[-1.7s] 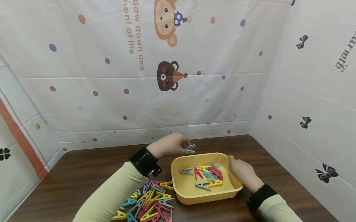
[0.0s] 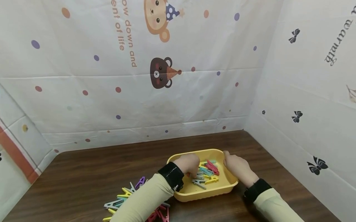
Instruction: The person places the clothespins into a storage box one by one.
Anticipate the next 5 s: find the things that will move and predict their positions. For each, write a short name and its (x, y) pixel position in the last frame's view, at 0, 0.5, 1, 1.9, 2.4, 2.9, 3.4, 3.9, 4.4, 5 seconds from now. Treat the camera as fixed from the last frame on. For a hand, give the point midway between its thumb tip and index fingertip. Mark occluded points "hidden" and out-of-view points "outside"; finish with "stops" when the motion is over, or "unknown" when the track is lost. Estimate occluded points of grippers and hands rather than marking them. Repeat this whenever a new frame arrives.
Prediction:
purple clothespin: (141, 182) (141, 182) (141, 182) (141, 182) (141, 182) (143, 180) (143, 179) (167, 150) (200, 150) (201, 163)
left hand: (194, 175) (196, 175) (208, 155) (161, 169) (147, 183) (145, 187) (144, 185) (171, 155) (203, 156) (201, 168)

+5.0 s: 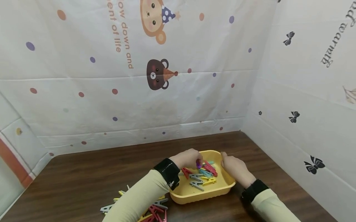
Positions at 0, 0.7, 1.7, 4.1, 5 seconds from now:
purple clothespin: (199, 165) (198, 171) (195, 171) stops
gray clothespin: hidden hidden hidden (141, 185) (146, 165)
left hand: (199, 170) (199, 173) (200, 154) (142, 189) (148, 169)

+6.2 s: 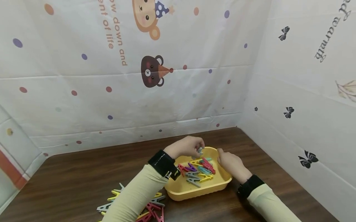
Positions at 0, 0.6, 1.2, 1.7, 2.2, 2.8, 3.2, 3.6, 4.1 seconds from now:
gray clothespin: (200, 150) hidden hidden hidden (183, 170) stops
left hand: (203, 155) (194, 162) (187, 166) (186, 169) (195, 158) (187, 160) (153, 187) (152, 189) (151, 190)

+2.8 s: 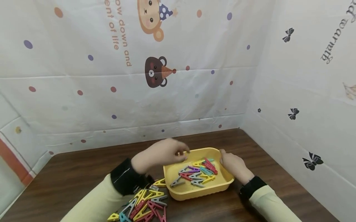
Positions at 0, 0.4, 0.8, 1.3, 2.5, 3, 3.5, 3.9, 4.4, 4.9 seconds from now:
gray clothespin: (153, 188) (153, 188) (153, 188) (151, 185) (143, 170) (168, 146) (196, 151) (193, 159) hidden hidden
left hand: (189, 159) (155, 186) (154, 188) (153, 189) (142, 175) (168, 148) (195, 153) (191, 159) (192, 159) (191, 163)

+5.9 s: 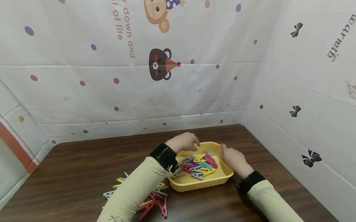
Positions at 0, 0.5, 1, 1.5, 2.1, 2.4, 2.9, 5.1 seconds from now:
left hand: (199, 150) (179, 148) (153, 170) (155, 174) stops

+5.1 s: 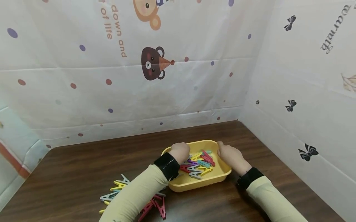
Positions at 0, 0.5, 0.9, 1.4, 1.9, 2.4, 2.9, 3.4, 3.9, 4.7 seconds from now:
yellow clothespin: (158, 175) (158, 175) (158, 175) (158, 175) (158, 175) (158, 175) (160, 175) (159, 173) (155, 149) (187, 147)

